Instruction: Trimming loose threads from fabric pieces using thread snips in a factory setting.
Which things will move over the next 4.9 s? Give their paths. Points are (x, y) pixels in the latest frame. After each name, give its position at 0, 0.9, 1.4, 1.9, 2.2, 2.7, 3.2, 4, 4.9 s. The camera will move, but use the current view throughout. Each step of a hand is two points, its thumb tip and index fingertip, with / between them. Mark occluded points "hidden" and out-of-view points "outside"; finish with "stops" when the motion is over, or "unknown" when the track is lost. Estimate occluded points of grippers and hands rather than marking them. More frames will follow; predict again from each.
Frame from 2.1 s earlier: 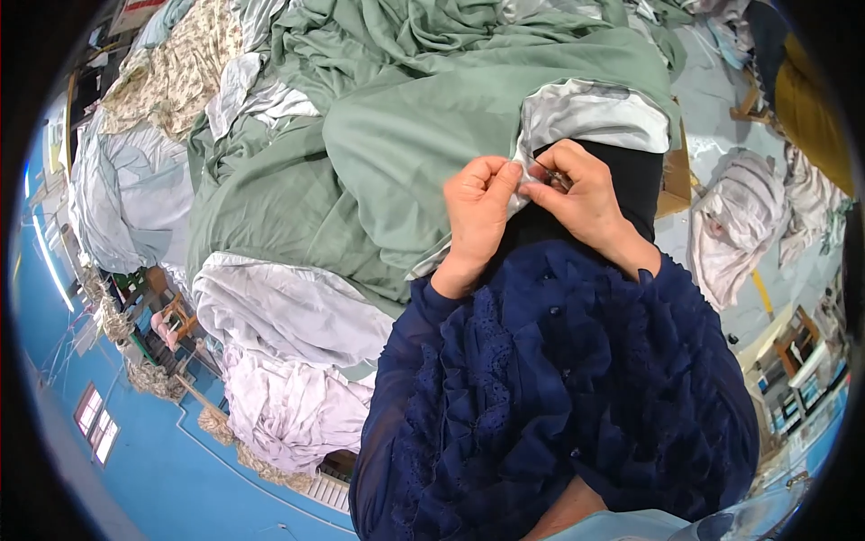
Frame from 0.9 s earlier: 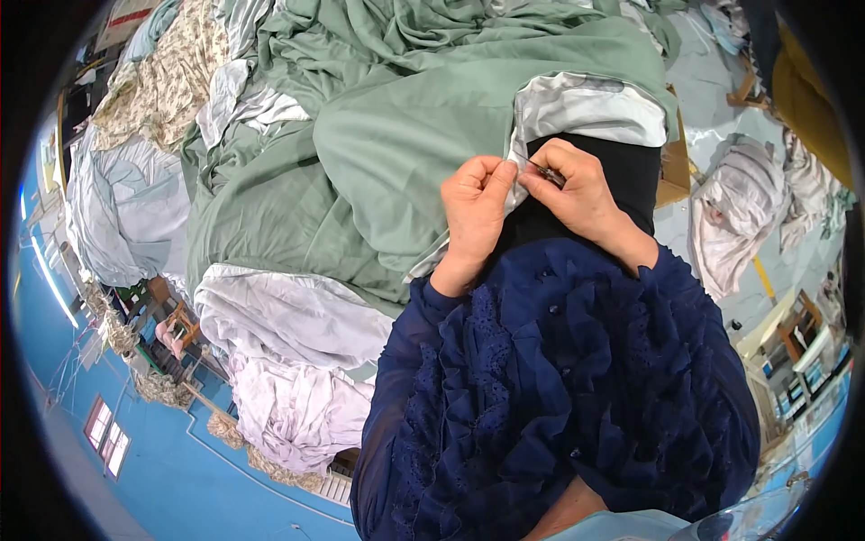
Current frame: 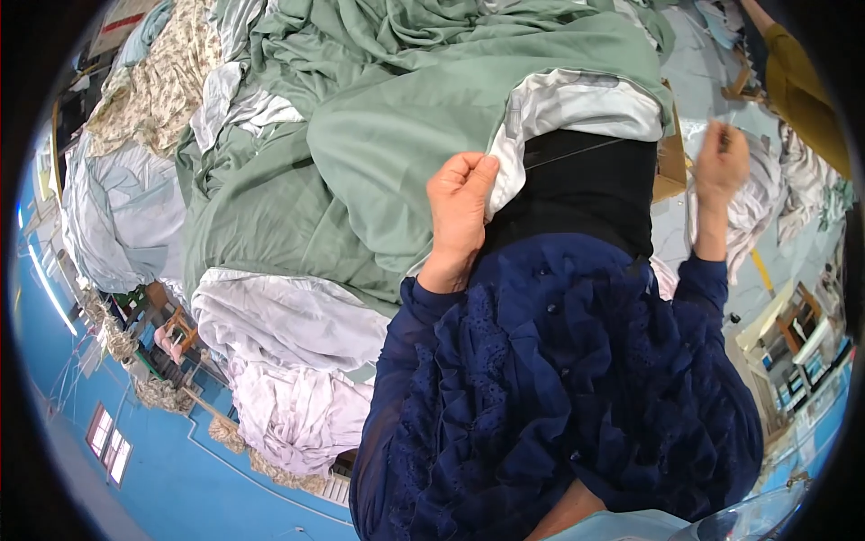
green and white duvet cover: (422, 124) (420, 128) (413, 133) (413, 130) (413, 129) (412, 123) (415, 125) (402, 131) (409, 113)
black thread snips: (723, 139) (539, 196) (541, 175) (605, 141) (534, 159) (545, 157) (561, 143) (670, 173) (727, 193)
left hand: (490, 157)/(495, 160) (500, 163)/(503, 164) (499, 161)/(501, 164) (492, 156)/(496, 160) (485, 151)/(490, 154) (473, 147)/(479, 151) (487, 161)/(490, 176) (453, 155)/(458, 160) (443, 157)/(452, 164)
right hand: (710, 121)/(715, 124) (544, 189)/(530, 166) (543, 175)/(542, 164) (584, 147)/(578, 151) (517, 183)/(523, 178) (522, 174)/(526, 182) (531, 157)/(533, 163) (651, 182)/(659, 190) (720, 192)/(725, 183)

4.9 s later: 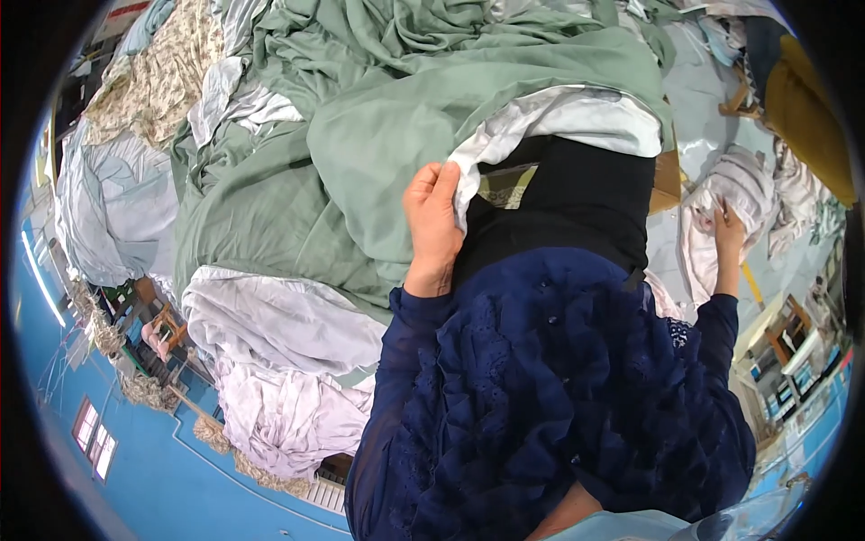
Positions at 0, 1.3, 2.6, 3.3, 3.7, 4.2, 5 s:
green and white duvet cover: (419, 115) (471, 115) (436, 116) (424, 109) (415, 110) (419, 138) (449, 136)
black thread snips: (724, 211) (699, 73) (480, 139) (499, 101) (513, 92) (555, 133) (560, 145)
left hand: (450, 161)/(459, 169) (418, 225)/(412, 227) (375, 216)/(376, 219) (360, 247)/(356, 247) (342, 246)/(341, 248) (347, 282)/(344, 283) (359, 296)/(356, 294)
right hand: (717, 209)/(722, 201) (683, 72)/(682, 69) (476, 148)/(456, 132) (485, 124)/(491, 122) (497, 113)/(503, 110) (553, 130)/(546, 124) (560, 140)/(555, 135)

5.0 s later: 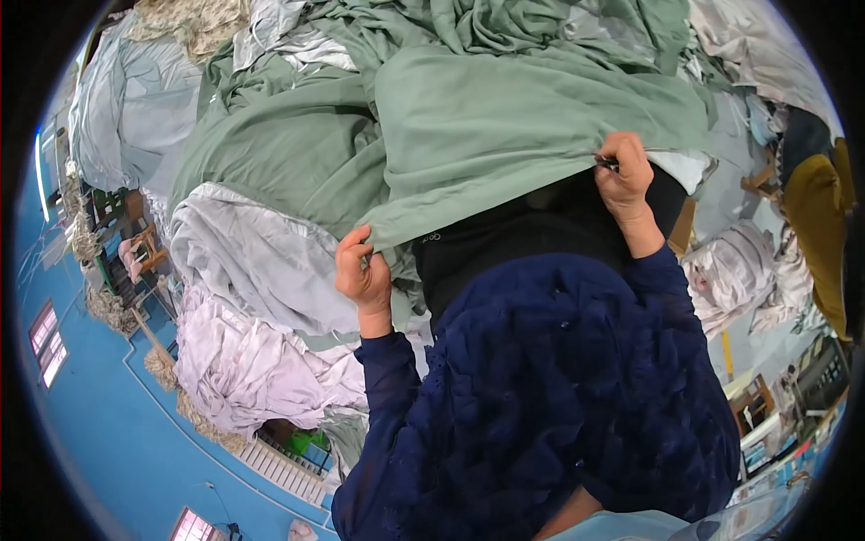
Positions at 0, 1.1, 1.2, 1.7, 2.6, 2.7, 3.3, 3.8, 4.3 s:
green and white duvet cover: (514, 119) (492, 92) (492, 92) (479, 100) (560, 97) (590, 85) (546, 90) (534, 96) (520, 99)
black thread snips: (608, 162) (612, 114) (611, 113) (545, 173) hidden hidden (789, 207) (663, 159) (602, 140)
left hand: (368, 251)/(368, 247) (379, 178)/(380, 175) (379, 178)/(380, 175) (464, 188)/(472, 185) (409, 121)/(414, 113) (398, 115)/(400, 103) (376, 145)/(374, 149) (391, 170)/(388, 173) (393, 157)/(387, 168)
right hand: (609, 159)/(608, 152) (595, 118)/(595, 123) (595, 118)/(595, 123) (535, 195)/(522, 137) (829, 369)/(841, 330) unknown

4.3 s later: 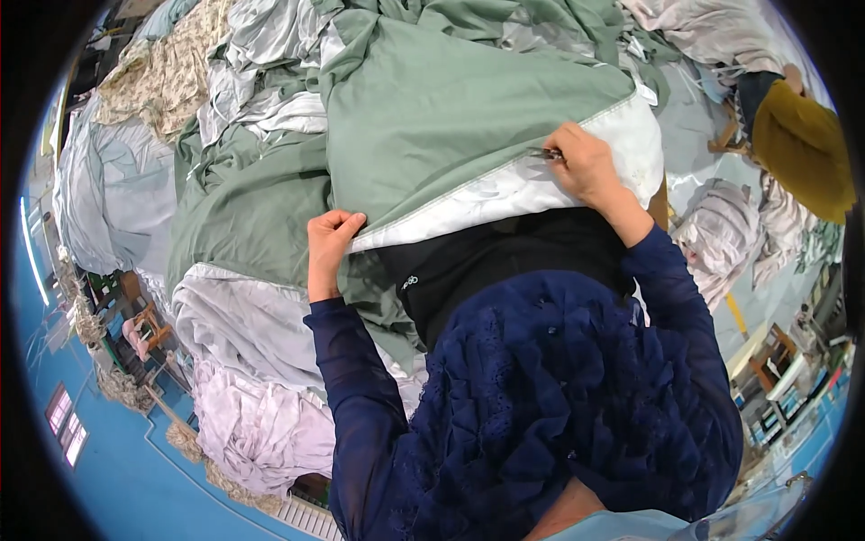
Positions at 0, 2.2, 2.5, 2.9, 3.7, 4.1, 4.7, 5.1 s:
green and white duvet cover: (466, 133) (481, 131) (482, 132) (475, 126) (479, 128) (485, 123) stops
black thread snips: (549, 154) (692, 208) (646, 187) (547, 151) (652, 196) (572, 153) (564, 163) (561, 166)
left hand: (361, 216)/(358, 227) (359, 213)/(355, 227) (359, 211)/(356, 225) (358, 210)/(358, 225) (358, 209)/(355, 225) (407, 187)/(399, 183) (536, 163)/(534, 160) (543, 158)/(543, 160)
right hand: (557, 156)/(552, 146) (689, 203)/(692, 204) (634, 185)/(642, 168) (542, 157)/(550, 152) (643, 189)/(645, 186) (564, 155)/(565, 142) (561, 165)/(559, 155) (559, 169)/(560, 160)

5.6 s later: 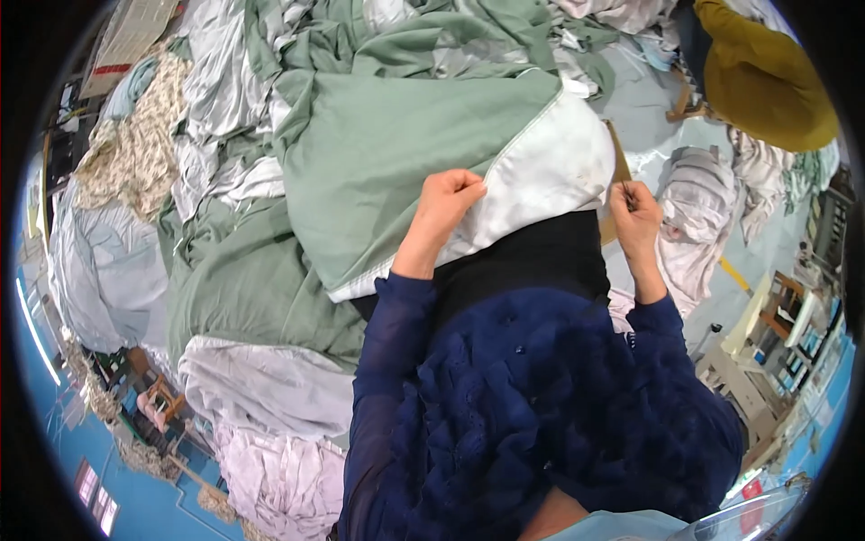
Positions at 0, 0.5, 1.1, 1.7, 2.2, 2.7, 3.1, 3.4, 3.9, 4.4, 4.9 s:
green and white duvet cover: (426, 162) (420, 166) (400, 163) (402, 155) (401, 152) (399, 156) stops
black thread snips: (629, 196) (570, 209) (554, 154) (562, 144) (540, 160) (437, 217) (448, 207) (479, 190) (453, 197) (468, 228) (446, 200)
left hand: (481, 189)/(481, 189) (473, 227)/(464, 219) (344, 267)/(339, 261) (324, 264)/(321, 264) (418, 215)/(418, 221) stops
right hand: (612, 190)/(615, 190) (561, 201)/(550, 174) (536, 163)/(541, 165) (540, 153)/(544, 156) (511, 157)/(510, 145) (436, 220)/(424, 211) (447, 210)/(444, 203) (464, 188)/(467, 184) (445, 209)/(450, 209) (458, 244)/(458, 243) (433, 216)/(437, 226)

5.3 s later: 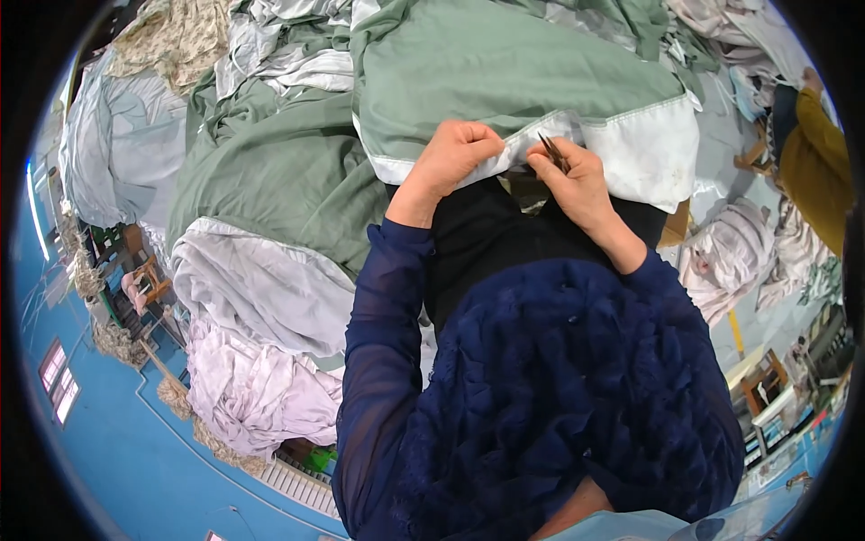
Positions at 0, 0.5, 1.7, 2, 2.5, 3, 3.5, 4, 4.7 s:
green and white duvet cover: (511, 88) (509, 85) (512, 87) (515, 82) (480, 77) (483, 102) (515, 114) (523, 99) (522, 93)
black thread snips: (554, 154) (515, 155) (735, 215) (722, 225) (538, 158) (773, 231) (759, 148) (723, 135) (618, 118)
left hand: (498, 146)/(500, 153) (497, 151)/(500, 156) (488, 143)/(489, 151) (487, 143)/(487, 146) (508, 171)/(504, 169) (375, 165)/(374, 155) (309, 227)/(312, 231) (337, 182)/(333, 178) (567, 110)/(557, 114)
right hand: (533, 162)/(530, 156) (520, 159)/(516, 150) (719, 213)/(717, 215) (711, 226)/(723, 210) (517, 181)/(507, 145) (739, 236)/(738, 220) (740, 138)/(739, 139) (703, 127)/(703, 131) (609, 116)/(612, 109)

